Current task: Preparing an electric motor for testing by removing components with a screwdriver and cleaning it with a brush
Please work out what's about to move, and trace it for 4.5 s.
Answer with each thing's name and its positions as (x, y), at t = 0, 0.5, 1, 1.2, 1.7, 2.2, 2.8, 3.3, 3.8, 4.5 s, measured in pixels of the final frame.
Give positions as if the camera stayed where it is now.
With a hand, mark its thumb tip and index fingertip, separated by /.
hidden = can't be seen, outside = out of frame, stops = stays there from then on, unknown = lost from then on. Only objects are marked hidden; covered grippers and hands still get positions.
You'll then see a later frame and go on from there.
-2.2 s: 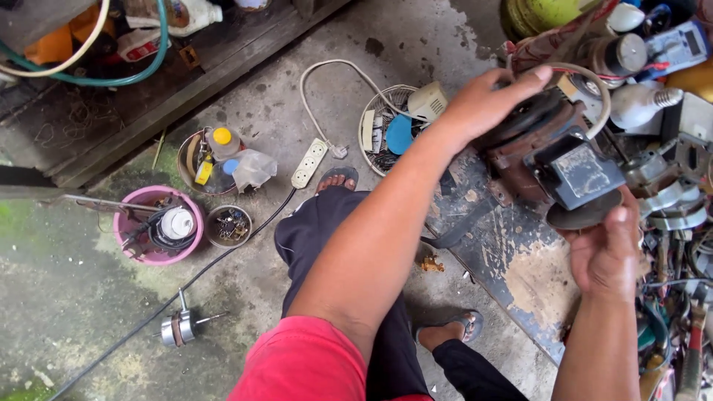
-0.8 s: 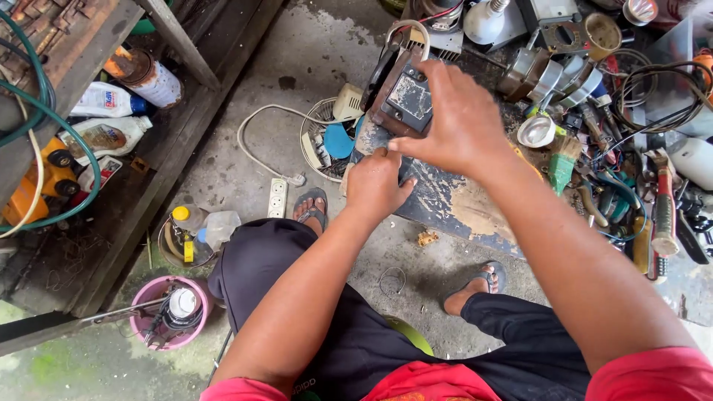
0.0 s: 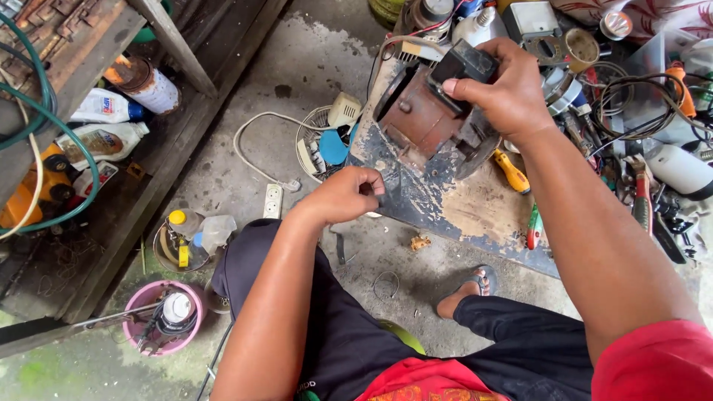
rusty brown electric motor: (429, 109) (423, 111) (429, 108) (441, 91) stops
black rubber strip: (390, 194) (390, 185) (393, 178) (398, 177) (416, 170) (436, 135) (438, 107) stops
left hand: (372, 202)/(376, 201) (380, 189)/(377, 193) (381, 181)/(380, 180) (385, 177)/(383, 178) (398, 175)/(403, 166) (415, 133)/(418, 129) (423, 101)/(420, 103) (420, 99)/(416, 101) (437, 106)/(433, 106) (434, 109)/(434, 109)
right hand: (447, 88)/(473, 67) (448, 67)/(454, 51) (465, 71)/(472, 61) (467, 105)/(465, 103) (458, 156)/(447, 148) (468, 147)/(473, 135) (464, 124)/(474, 120) (459, 124)/(471, 127) (458, 121)/(472, 127) (459, 120)/(467, 122)

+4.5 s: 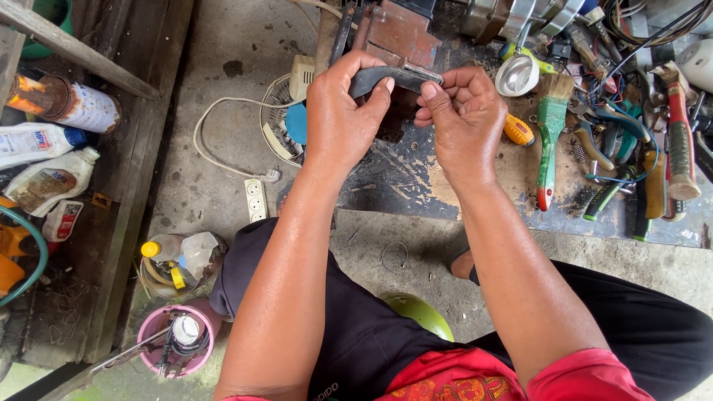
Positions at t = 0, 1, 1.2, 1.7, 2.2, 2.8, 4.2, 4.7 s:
black rubber strip: (390, 76) (391, 74) (392, 74) (390, 73) (387, 73) (387, 81) (377, 148) (376, 135)
left hand: (388, 81)/(387, 80) (394, 77)/(392, 82) (394, 78)/(392, 82) (397, 79)/(392, 81) (392, 81)/(391, 73) (388, 85)/(396, 79) (352, 153)/(357, 152) (359, 133)/(359, 129)
right hand: (426, 84)/(438, 84) (430, 85)/(438, 85) (431, 85)/(437, 86) (417, 84)/(430, 73) (417, 81)/(422, 79) (412, 85)/(416, 82) (411, 150)/(415, 149) (397, 146)/(402, 148)

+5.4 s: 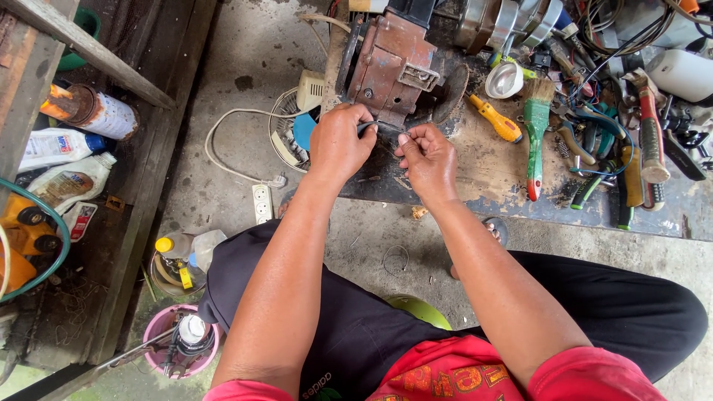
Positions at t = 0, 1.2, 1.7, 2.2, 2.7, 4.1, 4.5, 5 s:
black rubber strip: (384, 129) (386, 129) (388, 135) (390, 148) (389, 143) (383, 137) stops
left hand: (371, 129)/(369, 128) (373, 129)/(370, 129) (375, 132)/(377, 130) (380, 141)/(384, 130) (374, 140)/(373, 132) (364, 134)/(361, 132) (367, 126)/(362, 129) (367, 126)/(365, 130)
right hand: (402, 136)/(405, 140) (402, 138)/(405, 142) (401, 144)/(402, 142) (398, 157)/(403, 155) (401, 152)/(403, 153) (408, 146)/(401, 150) (407, 140)/(405, 140) (407, 141)/(404, 138)

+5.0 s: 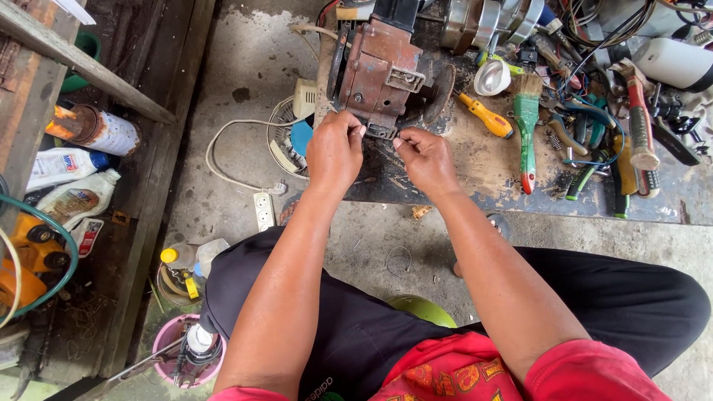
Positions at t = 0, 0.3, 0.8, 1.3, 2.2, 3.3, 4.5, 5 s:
left hand: (359, 128)/(357, 132) (355, 138)/(356, 136) (349, 143)/(357, 138) (359, 128)/(364, 128) (368, 136)/(363, 132) (362, 130)/(362, 129) (361, 131)/(361, 129) (358, 108)/(351, 112)
right hand: (400, 141)/(397, 138) (399, 142)/(396, 139) (391, 152)/(394, 139) (395, 142)/(396, 136) (393, 134)/(391, 137) stops

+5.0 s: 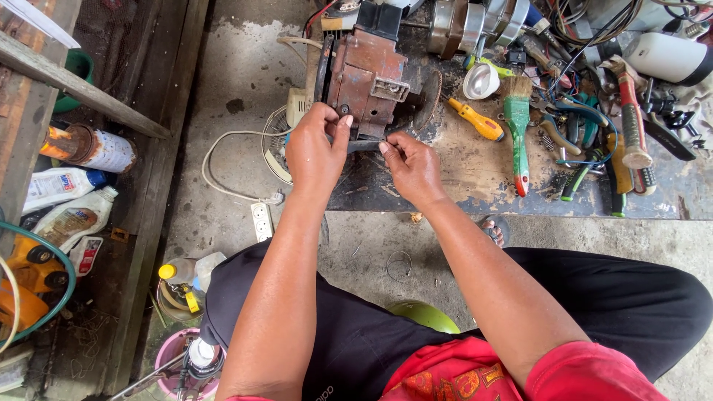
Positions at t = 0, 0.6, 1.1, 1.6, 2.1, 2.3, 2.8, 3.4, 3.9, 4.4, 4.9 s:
black rubber strip: (363, 146) (368, 145) (366, 148) (381, 127) (383, 111) (383, 108) (394, 110) (384, 100) (377, 95) (383, 100) (376, 105)
left hand: (345, 120)/(339, 124) (346, 114)/(342, 123) (351, 154)/(356, 154) (362, 150)/(367, 154) (365, 150)/(361, 165) (363, 149)/(356, 162) (368, 154)/(367, 165) (376, 117)/(380, 111) (364, 106)/(369, 105) (369, 120)/(374, 114) (347, 131)/(355, 131)
right hand: (386, 143)/(383, 149) (386, 143)/(383, 150) (388, 145)/(385, 155) (411, 106)/(401, 111) (402, 64)/(406, 75) (403, 59)/(406, 69) (419, 69)/(414, 61) (400, 134)/(396, 139) (391, 148)/(389, 148) (381, 152)/(379, 154) (381, 153)/(379, 156)

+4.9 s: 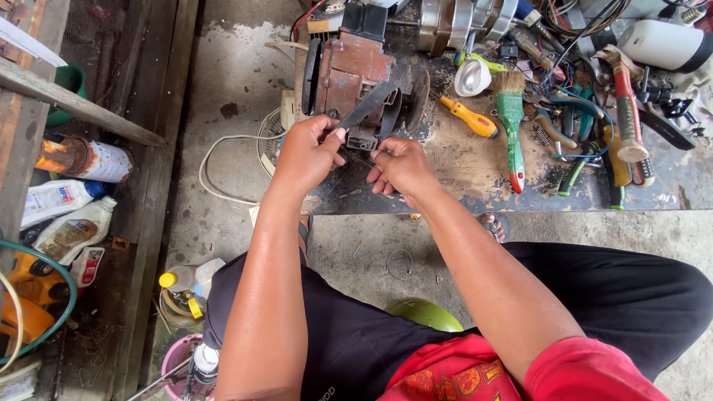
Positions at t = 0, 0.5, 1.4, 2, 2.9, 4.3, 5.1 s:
rusty brown electric motor: (355, 80) (355, 80) (355, 80) (355, 80) (355, 80) (355, 83) (341, 63)
black rubber strip: (365, 107) (370, 111) (372, 112) (394, 136) (388, 142) (315, 201) (340, 172)
left hand: (336, 134)/(345, 134) (347, 143)/(344, 137) (350, 145)/(349, 141) (349, 167)/(347, 155) (386, 176)/(383, 164) (311, 217)/(318, 232) (342, 186)/(351, 199)
right hand: (373, 154)/(371, 158) (372, 155)/(371, 159) (372, 154)/(371, 157) (420, 127)/(413, 117) (393, 115)/(380, 112) (330, 7)/(350, 22) outside

